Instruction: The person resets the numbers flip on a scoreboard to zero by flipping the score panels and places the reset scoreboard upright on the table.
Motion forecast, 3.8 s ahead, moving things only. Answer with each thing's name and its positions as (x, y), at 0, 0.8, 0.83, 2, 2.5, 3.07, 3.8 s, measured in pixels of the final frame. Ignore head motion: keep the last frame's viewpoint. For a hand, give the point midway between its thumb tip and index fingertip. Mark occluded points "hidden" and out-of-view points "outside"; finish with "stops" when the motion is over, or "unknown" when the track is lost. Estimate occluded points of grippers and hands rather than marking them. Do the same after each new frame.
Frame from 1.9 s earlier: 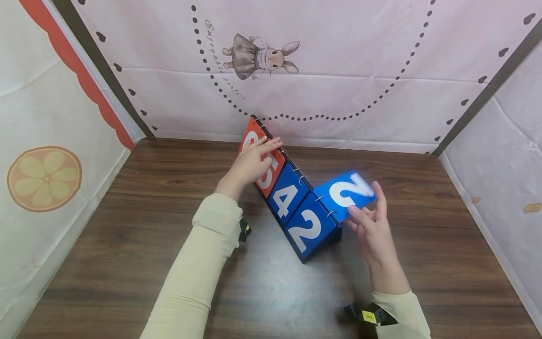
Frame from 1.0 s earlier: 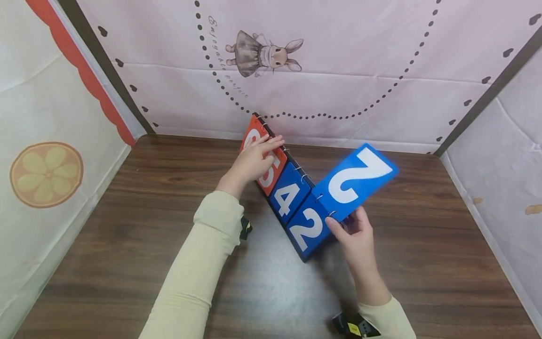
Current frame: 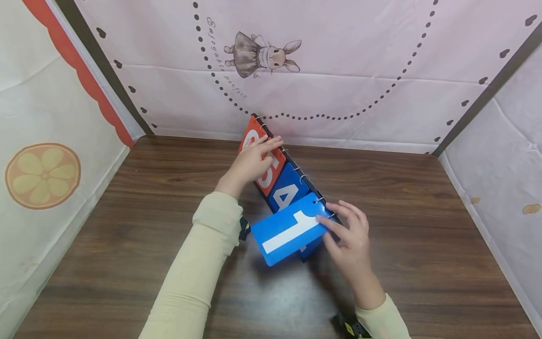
blue number card 2/1: (290, 230) (309, 227) stops
blue number card 1/0: hidden hidden hidden (336, 202) (347, 198) (355, 178) (355, 176)
right hand: (310, 222) (307, 224) (307, 224) (339, 205) (345, 203) (334, 208) (332, 208)

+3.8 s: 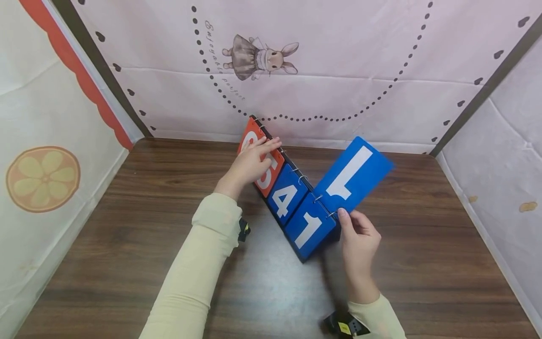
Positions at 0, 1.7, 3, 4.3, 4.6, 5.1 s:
flip scoreboard: (287, 190) (287, 190) (287, 190) (281, 195) (280, 198) (279, 202)
blue number card 1/0: (353, 176) (342, 180) (299, 228) (296, 235) (296, 238) (294, 241)
right hand: (331, 208) (326, 211) (312, 225) (300, 228) (303, 234) (313, 237)

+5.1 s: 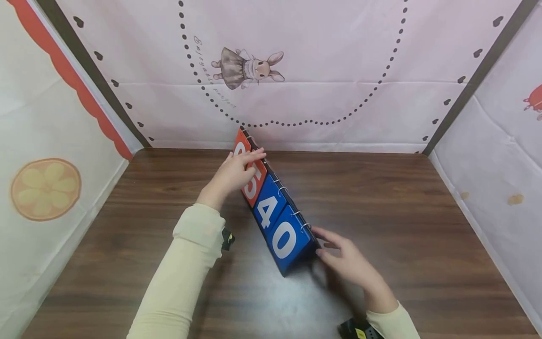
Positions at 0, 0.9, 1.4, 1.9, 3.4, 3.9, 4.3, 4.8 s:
blue number card 4/3: hidden hidden hidden hidden hidden (299, 165) (285, 159) (266, 168)
right hand: (303, 237) (279, 200) (279, 201) (282, 194) unknown

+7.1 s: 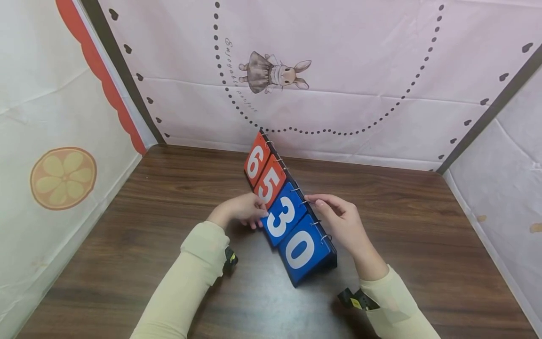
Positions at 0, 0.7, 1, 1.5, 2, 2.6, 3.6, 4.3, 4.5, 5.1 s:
blue number card 3/2: hidden hidden hidden hidden hidden hidden hidden (315, 200) (325, 196) (329, 187)
left hand: (256, 216) (254, 211) (254, 167) (271, 168) (271, 168) (282, 169) (292, 184) (293, 180) stops
right hand: (302, 198) (308, 205) (305, 208) (302, 210) unknown

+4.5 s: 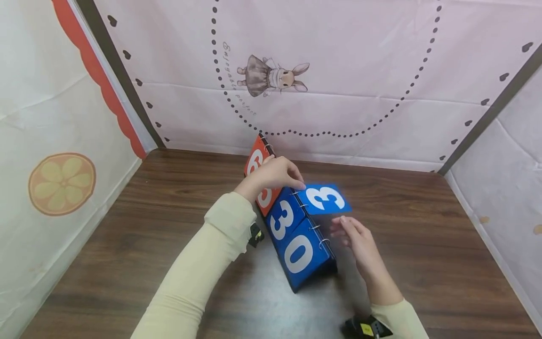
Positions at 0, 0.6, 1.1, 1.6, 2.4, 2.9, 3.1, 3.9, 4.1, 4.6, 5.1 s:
blue number card 3/2: (324, 199) (328, 190) (328, 187) (325, 172) (281, 179) (263, 203) (262, 210) (275, 219) (278, 219) (286, 220) (286, 220)
left hand: (293, 184) (292, 180) (291, 179) (290, 172) (267, 170) (237, 197) (236, 212) (259, 209) (263, 211) (263, 210) (297, 178)
right hand: (324, 218) (324, 205) (326, 213) (307, 240) stops

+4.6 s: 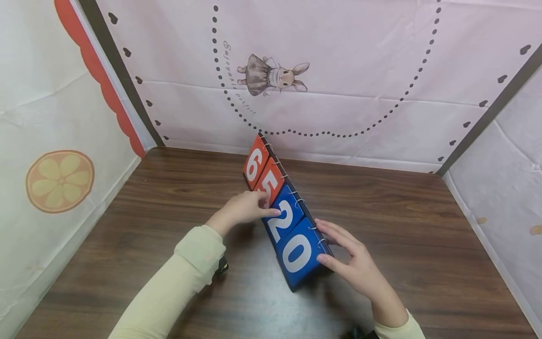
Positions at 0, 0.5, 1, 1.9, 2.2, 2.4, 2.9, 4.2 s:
blue number card 2/1: hidden hidden hidden hidden hidden hidden (329, 203) (324, 188)
left hand: (262, 209) (296, 178) (288, 185) (301, 207) (301, 209) (306, 202) (321, 201) (312, 199)

